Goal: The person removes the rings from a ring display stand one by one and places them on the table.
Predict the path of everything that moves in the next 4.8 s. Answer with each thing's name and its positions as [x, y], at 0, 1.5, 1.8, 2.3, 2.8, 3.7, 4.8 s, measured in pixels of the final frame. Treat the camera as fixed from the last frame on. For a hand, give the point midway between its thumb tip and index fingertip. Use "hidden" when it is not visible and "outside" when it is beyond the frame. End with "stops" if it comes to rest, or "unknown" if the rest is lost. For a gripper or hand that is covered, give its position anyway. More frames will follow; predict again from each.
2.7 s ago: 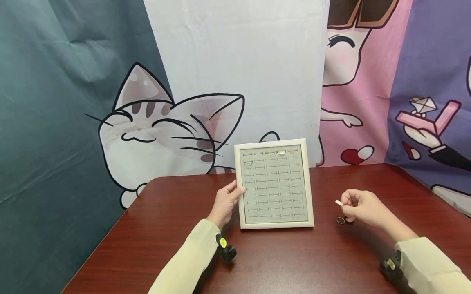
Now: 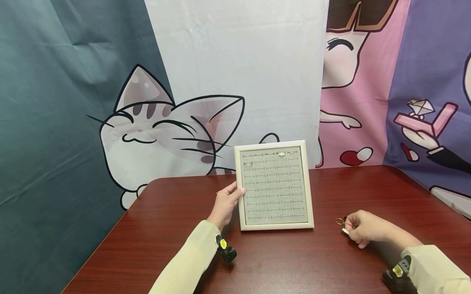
right hand: [352, 237] [340, 209] [329, 195] [308, 166] [293, 157] [284, 156] [285, 156]

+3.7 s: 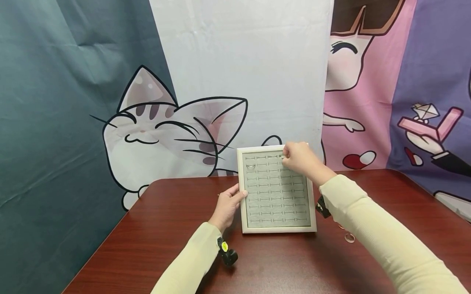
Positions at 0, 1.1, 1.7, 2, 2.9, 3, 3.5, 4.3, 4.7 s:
wide silver band ring: [283, 157] [284, 156] [284, 156] [286, 156] [296, 155] [298, 156] [306, 164] [319, 172] [337, 186]
right hand: [287, 159] [288, 158] [290, 158] [290, 158] [300, 159] [303, 160] [309, 169] [325, 179] [339, 194]

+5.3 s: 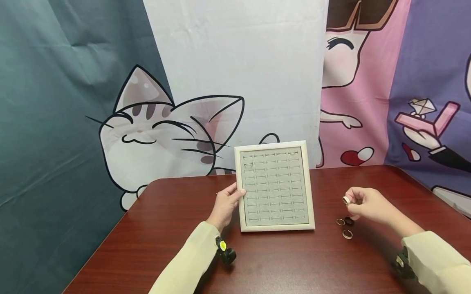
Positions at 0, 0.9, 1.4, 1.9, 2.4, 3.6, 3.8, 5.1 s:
wide silver band ring: [346, 200] [359, 220] [361, 227] [361, 230] [360, 232] stops
right hand: [351, 208] [365, 228] [367, 235] [367, 237] [367, 239] [368, 240] [367, 240] [360, 225]

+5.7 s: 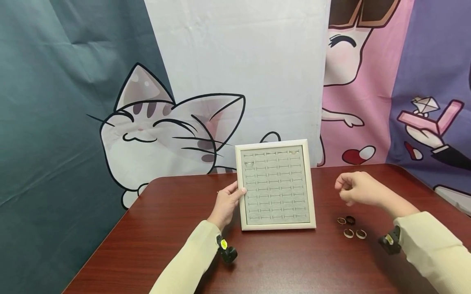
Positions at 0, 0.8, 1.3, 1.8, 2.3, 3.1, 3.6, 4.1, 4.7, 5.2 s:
right hand: [341, 193] [314, 170] [304, 159] [298, 153] [296, 153] [296, 155] [296, 155] [298, 157] [300, 159] [302, 161]

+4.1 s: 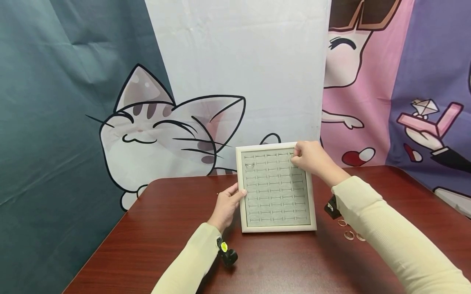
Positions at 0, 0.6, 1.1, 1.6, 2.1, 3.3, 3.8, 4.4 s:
thin gold ring: [293, 154] [295, 156] [297, 158] [302, 163] [309, 170] [325, 197] [332, 208] [343, 224]
right hand: [298, 159] [300, 160] [303, 163] [308, 168] [315, 178] [330, 204] [338, 216] [349, 233]

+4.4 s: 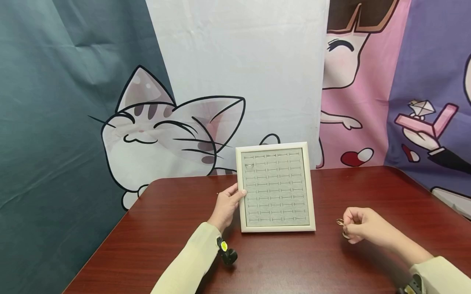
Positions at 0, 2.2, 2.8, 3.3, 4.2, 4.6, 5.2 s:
thin gold ring: [341, 222] [355, 247] stops
right hand: [347, 231] [364, 253] [359, 239] [347, 225] [315, 202] [296, 194] [280, 182]

